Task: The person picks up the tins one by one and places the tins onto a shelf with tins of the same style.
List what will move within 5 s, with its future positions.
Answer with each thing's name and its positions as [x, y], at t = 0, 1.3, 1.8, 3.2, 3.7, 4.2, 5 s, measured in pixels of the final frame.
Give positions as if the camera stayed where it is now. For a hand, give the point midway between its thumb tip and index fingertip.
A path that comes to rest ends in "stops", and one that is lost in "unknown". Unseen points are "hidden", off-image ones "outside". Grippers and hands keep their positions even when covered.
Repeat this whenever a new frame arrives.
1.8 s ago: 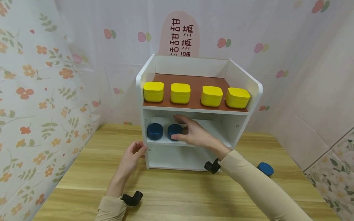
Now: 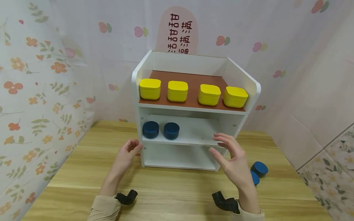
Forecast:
round blue tin: [254, 179] [254, 179] [250, 179] [249, 163] [242, 160] [233, 155] [205, 139]
right hand: [214, 146] [262, 173] [254, 178] [248, 161] [240, 158] [232, 154] [205, 139]

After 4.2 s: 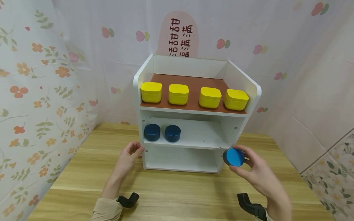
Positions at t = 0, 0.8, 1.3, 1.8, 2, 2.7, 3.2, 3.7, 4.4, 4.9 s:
round blue tin: [233, 157] [205, 142] [198, 135] [195, 134] stops
right hand: [233, 157] [206, 141] [198, 135] [195, 133] [194, 134] [192, 131] [203, 129] [228, 136] [263, 148] [270, 160]

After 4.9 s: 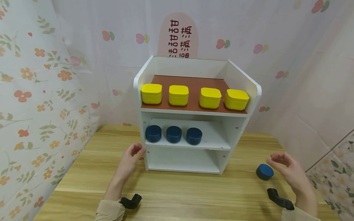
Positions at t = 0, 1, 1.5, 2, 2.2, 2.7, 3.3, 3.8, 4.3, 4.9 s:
round blue tin: [264, 171] [264, 171] [265, 172] [264, 172] [263, 172] [262, 165] [257, 155] [253, 151] [245, 149] [226, 147]
right hand: [272, 159] [270, 165] [266, 166] [266, 169] [265, 169] [263, 163] [258, 154] [255, 151] [247, 150] [227, 149]

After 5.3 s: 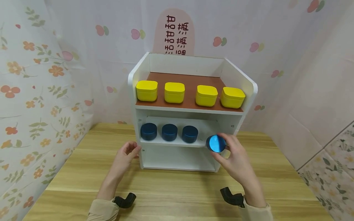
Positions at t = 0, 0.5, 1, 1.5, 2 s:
round blue tin: [216, 144] [215, 139] [214, 137] stops
right hand: [217, 145] [216, 139] [216, 136] [216, 135] unknown

